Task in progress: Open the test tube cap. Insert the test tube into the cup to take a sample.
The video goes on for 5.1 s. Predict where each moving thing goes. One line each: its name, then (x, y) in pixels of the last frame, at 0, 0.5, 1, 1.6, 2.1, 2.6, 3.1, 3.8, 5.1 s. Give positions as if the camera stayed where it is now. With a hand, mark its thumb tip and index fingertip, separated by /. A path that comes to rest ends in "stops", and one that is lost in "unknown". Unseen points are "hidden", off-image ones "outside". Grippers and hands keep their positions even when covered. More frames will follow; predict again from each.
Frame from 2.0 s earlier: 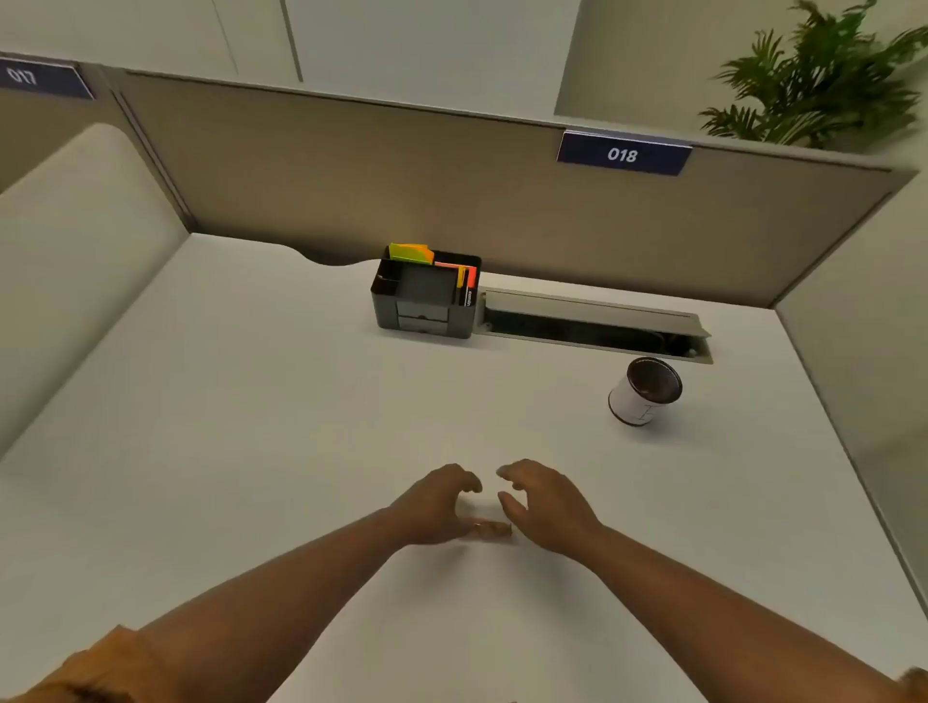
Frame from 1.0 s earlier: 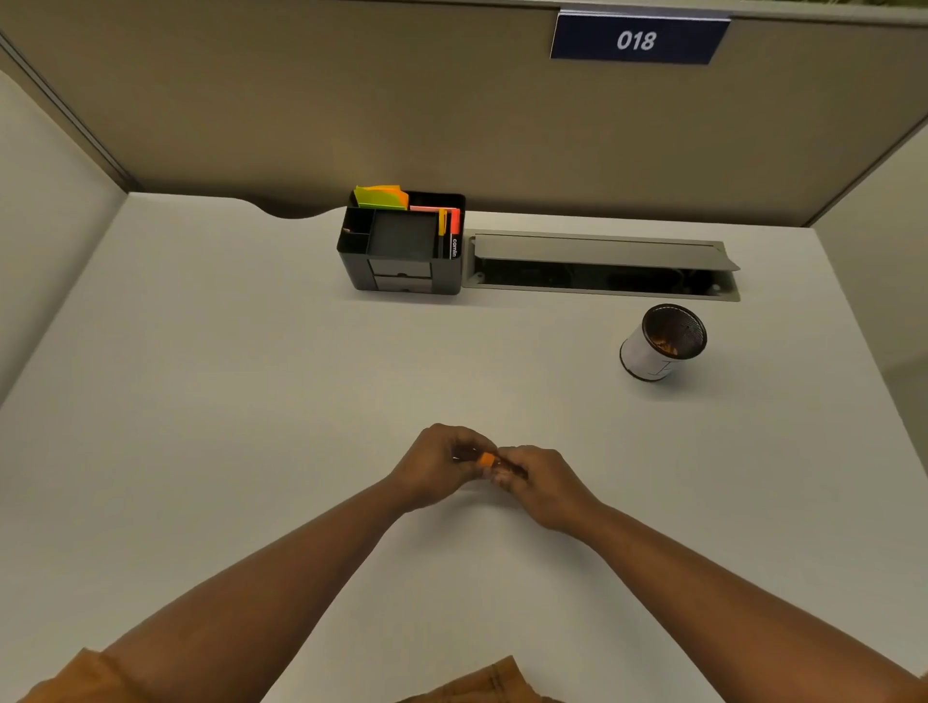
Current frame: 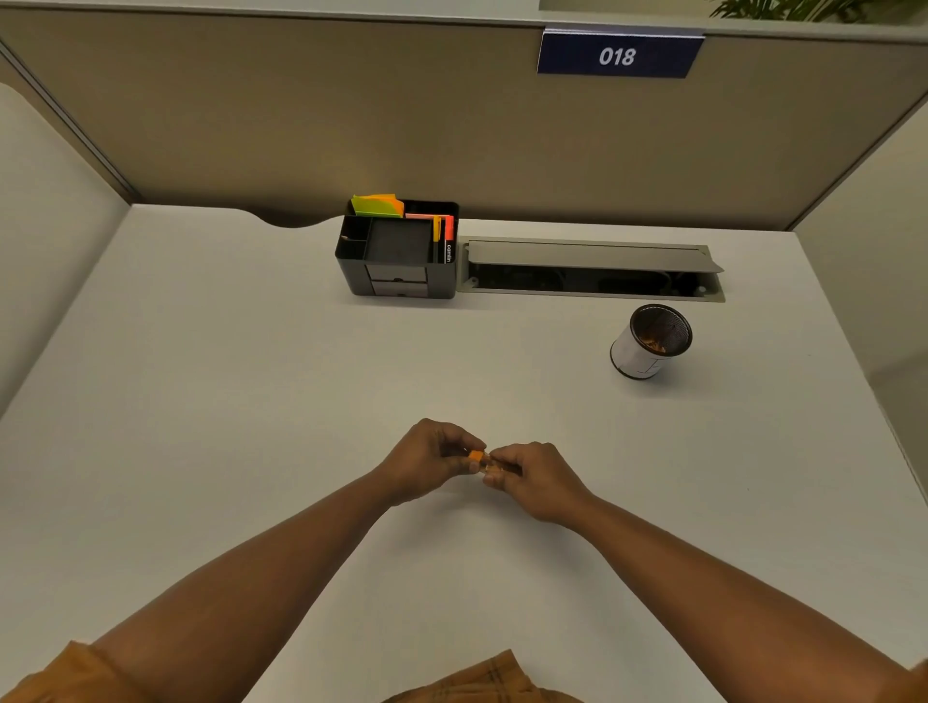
clear test tube: (499, 464) (505, 458) (589, 392) (680, 335) (674, 334) (675, 333) (669, 327) (673, 321) (677, 317)
orange test tube cap: (476, 457) (468, 440) (479, 435) (511, 395) stops
left hand: (475, 467)/(482, 452) (470, 455)/(473, 437) (482, 442)/(485, 436) (516, 401)/(515, 397) stops
right hand: (485, 474)/(484, 478) (499, 471)/(496, 452) (582, 407)/(588, 383) (683, 343)/(680, 338) (680, 349)/(681, 331) (687, 342)/(683, 330) (669, 333)/(676, 317) (668, 321)/(687, 301) (674, 319)/(684, 306)

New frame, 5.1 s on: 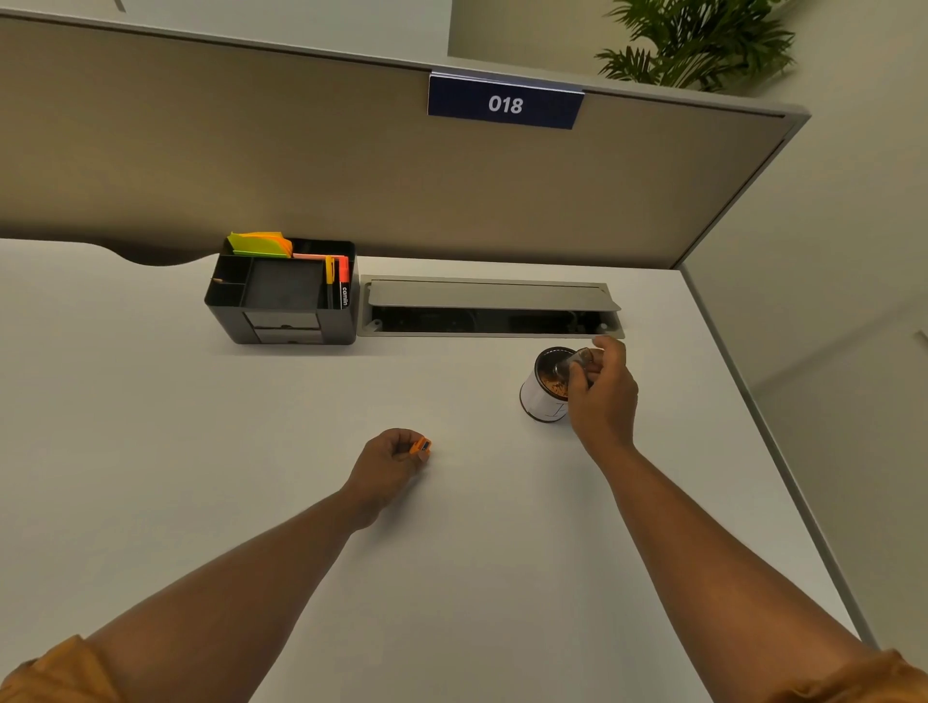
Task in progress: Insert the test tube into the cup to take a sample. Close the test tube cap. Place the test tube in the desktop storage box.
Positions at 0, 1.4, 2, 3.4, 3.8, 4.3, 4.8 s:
clear test tube: (577, 362) (583, 380) (423, 443) (388, 497) (385, 506) (377, 482) (320, 326)
orange test tube cap: (419, 446) (418, 446) (380, 444) (356, 498) (359, 499) (353, 475) (292, 318)
left hand: (426, 453)/(425, 447) (426, 449)/(429, 443) (382, 450)/(381, 440) (359, 501)/(363, 490) (349, 490)/(362, 496) (320, 484)/(330, 488) (294, 446)/(295, 411)
right hand: (575, 365)/(583, 352) (593, 391)/(607, 384) (437, 445)/(446, 434) (403, 501)/(401, 489) (393, 510)/(392, 509) (383, 499)/(384, 478) (324, 335)/(323, 314)

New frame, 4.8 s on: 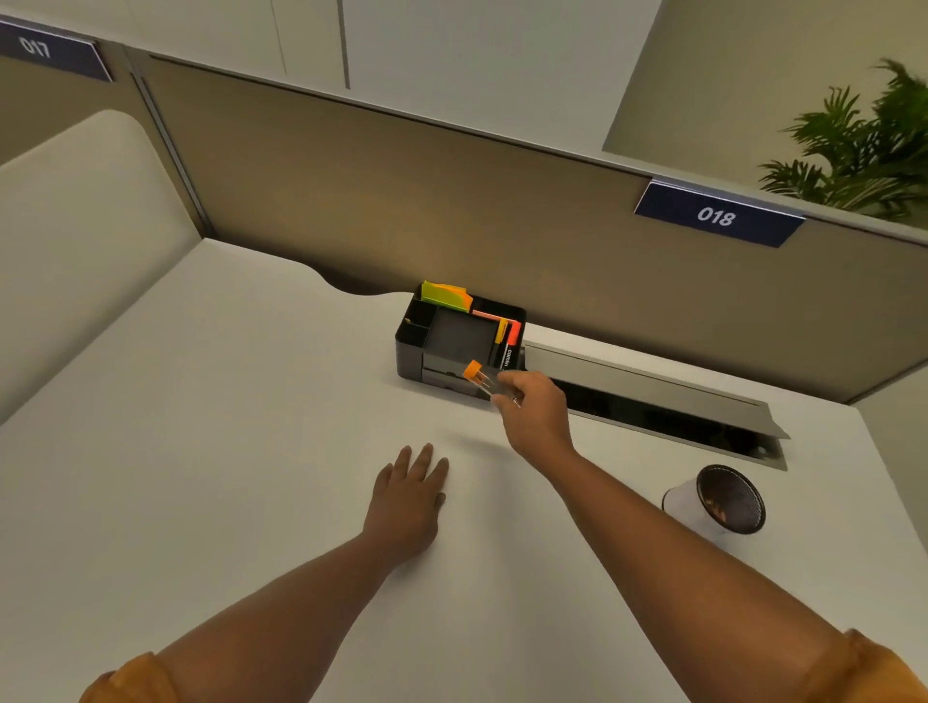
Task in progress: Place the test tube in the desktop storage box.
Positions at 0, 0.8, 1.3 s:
clear test tube: (494, 384) (460, 343) (457, 346)
orange test tube cap: (473, 371) (440, 338) (438, 340)
left hand: (435, 489)/(439, 454) (433, 454)/(437, 425) (434, 455)/(434, 423)
right hand: (495, 393)/(497, 374) (467, 351)/(467, 334) (469, 354)/(471, 331)

